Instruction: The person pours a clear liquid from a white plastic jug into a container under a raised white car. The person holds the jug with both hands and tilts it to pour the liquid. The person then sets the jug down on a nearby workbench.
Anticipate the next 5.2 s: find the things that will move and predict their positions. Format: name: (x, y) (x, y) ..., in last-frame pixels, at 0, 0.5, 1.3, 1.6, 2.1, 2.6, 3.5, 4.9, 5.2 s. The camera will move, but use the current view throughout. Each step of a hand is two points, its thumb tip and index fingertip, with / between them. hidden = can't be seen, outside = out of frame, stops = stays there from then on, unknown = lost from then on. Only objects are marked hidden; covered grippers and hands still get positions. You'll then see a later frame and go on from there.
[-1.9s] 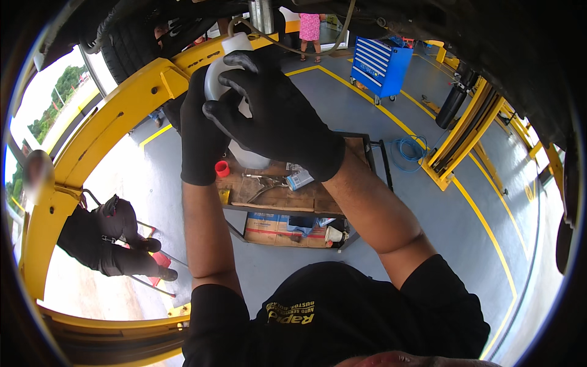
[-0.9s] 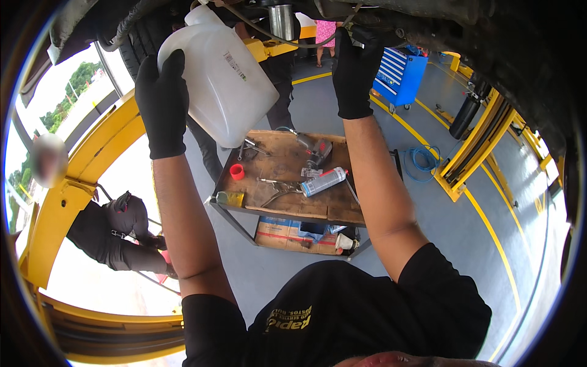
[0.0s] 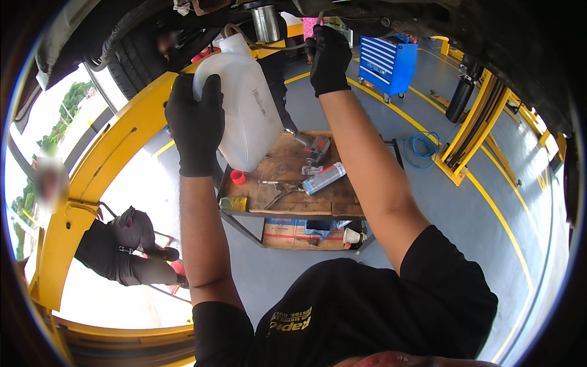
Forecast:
thin translucent hose: (283, 48) (282, 28) (271, 28) (305, 10) (324, 8) (322, 11) (325, 12) (320, 24) (319, 24)
left hand: (214, 79)/(205, 82) (244, 57)/(229, 54) (261, 38)/(250, 26) (249, 47)/(252, 25) (237, 40)/(236, 36) (237, 50)/(235, 46) (235, 51)/(227, 49) (234, 55)/(232, 42) (234, 50)/(243, 18)
right hand: (321, 30)/(320, 30) (297, 99)/(309, 74) (312, 122)/(343, 86) (312, 123)/(346, 89) (324, 122)/(348, 87) (322, 128)/(341, 92) (311, 126)/(334, 88) (317, 127)/(341, 90) (323, 121)/(339, 84)

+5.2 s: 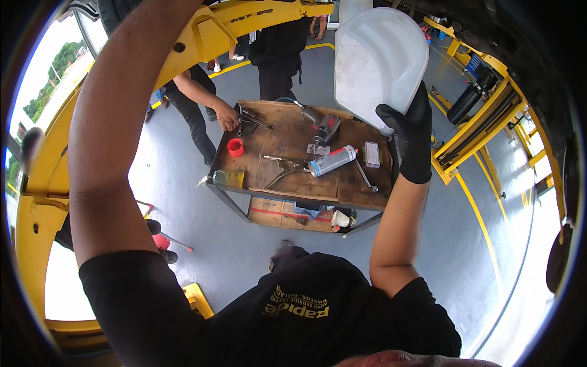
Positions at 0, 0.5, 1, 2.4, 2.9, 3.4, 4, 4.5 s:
thin translucent hose: (397, 2) outside (370, 21) (336, 39) (344, 44) (346, 42) (357, 43) (353, 43)
left hand: outside (300, 1)/outside (289, 26)/(289, 12) (281, 100)/(277, 84) (285, 95)/(287, 88) (299, 154)/(308, 149) (298, 145)/(305, 146) (292, 144)/(303, 143)
right hand: (378, 108)/(398, 71) (379, 94)/(389, 55) (343, 127)/(351, 83) (324, 143)/(331, 103) (319, 119)/(327, 96) (309, 109)/(319, 100) (367, 41)/(379, 22) outside

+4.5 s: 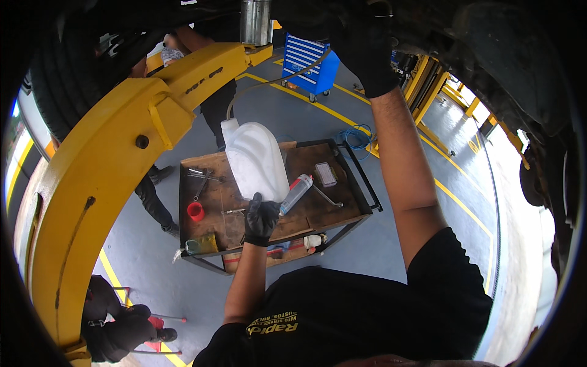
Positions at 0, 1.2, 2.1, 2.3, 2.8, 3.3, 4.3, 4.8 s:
thin translucent hose: (289, 77) (275, 77) (275, 77) (279, 77) (306, 78) (311, 79) (302, 80) (326, 81)
left hand: (256, 194)/(265, 190) (270, 196)/(270, 179) (279, 192)/(277, 174) (280, 191)/(280, 174) (285, 189)/(283, 173) (282, 191)/(280, 176) (281, 190)/(278, 175) (287, 193)/(283, 170)
right hand: (331, 15)/outside outside outside (383, 2)/outside (435, 26)/(432, 16) (457, 27)/(456, 18) (404, 26)/(398, 18) (434, 24)/(434, 12)

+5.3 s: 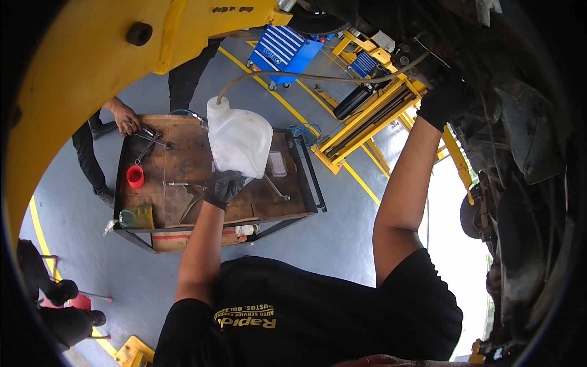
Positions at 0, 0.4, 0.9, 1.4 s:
thin translucent hose: (330, 79) (306, 80) (290, 66) (282, 65)
right hand: (461, 71)/(468, 65) (408, 46)/(422, 49) (384, 22)/(389, 17) (376, 10)/outside

